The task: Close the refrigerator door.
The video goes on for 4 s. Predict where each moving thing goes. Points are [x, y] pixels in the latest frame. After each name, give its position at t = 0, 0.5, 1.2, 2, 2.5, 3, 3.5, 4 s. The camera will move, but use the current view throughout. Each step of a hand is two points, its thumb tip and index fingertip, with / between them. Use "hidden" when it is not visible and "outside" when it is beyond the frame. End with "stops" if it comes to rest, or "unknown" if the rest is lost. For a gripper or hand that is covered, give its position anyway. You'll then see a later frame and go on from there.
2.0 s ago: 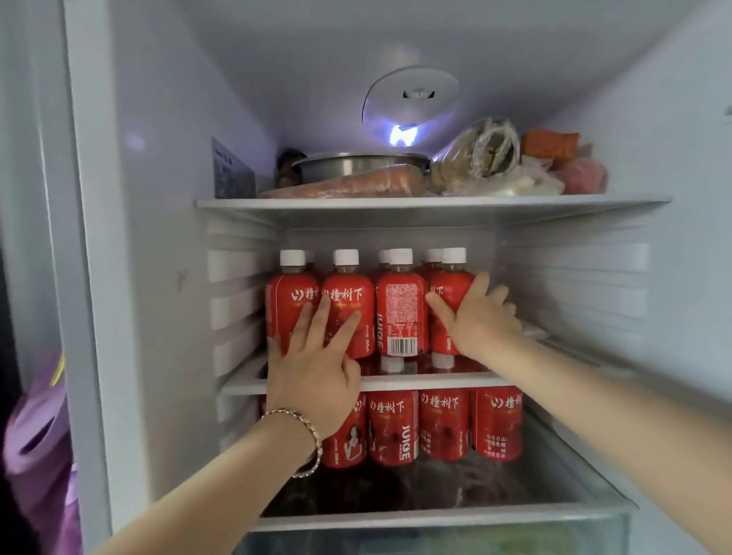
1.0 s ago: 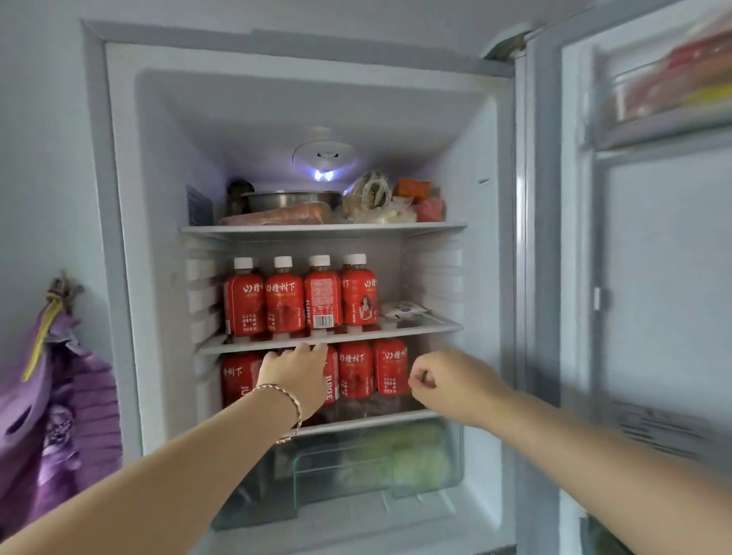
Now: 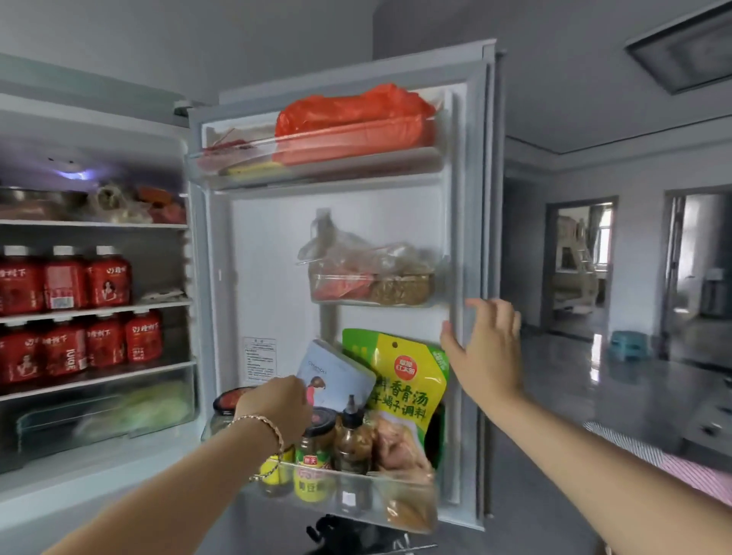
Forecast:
gray refrigerator door: [349, 286] [372, 293] [169, 454] outside outside outside hidden hidden
left hand: [309, 387]/[302, 394] [322, 413]/[323, 434] outside outside outside outside unknown
right hand: [448, 318]/[468, 306] [466, 333]/[499, 328] outside outside outside outside unknown

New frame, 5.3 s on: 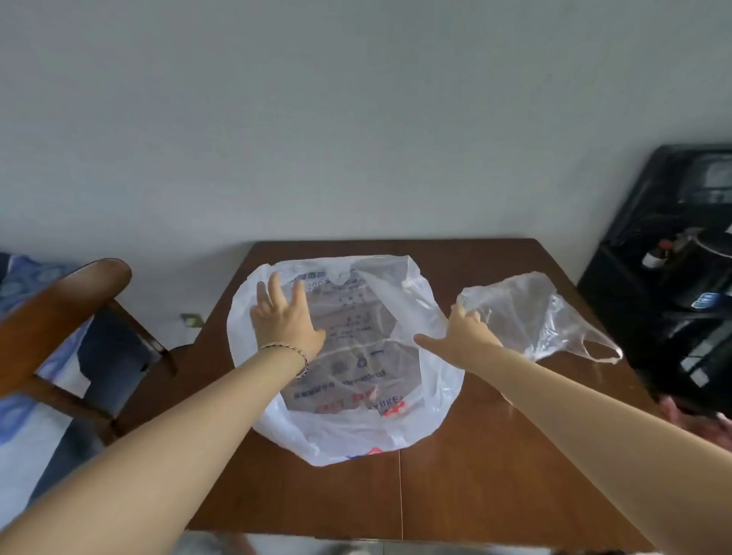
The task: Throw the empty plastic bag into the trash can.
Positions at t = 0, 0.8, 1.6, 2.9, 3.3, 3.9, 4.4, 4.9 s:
large white printed plastic bag: [345, 357] [391, 327] [421, 313] hidden [513, 413] outside outside outside
left hand: [321, 326]/[297, 279] [383, 297]/[373, 283] [428, 324]/[430, 327] unknown
right hand: [417, 336]/[455, 306] [362, 306]/[358, 292] [440, 264]/[429, 288] unknown

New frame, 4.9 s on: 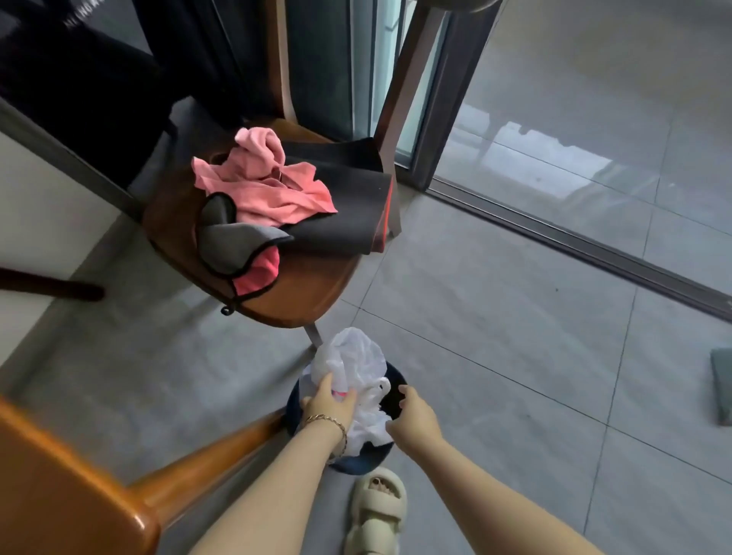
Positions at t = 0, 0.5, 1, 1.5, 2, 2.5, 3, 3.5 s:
large white printed plastic bag: [351, 387] [348, 419] stops
small clear plastic bag: outside outside outside outside hidden hidden [72, 505] [375, 414]
left hand: [352, 385]/[332, 376] [304, 348]/[313, 352] unknown
right hand: [393, 417]/[397, 386] [380, 363]/[378, 346] unknown

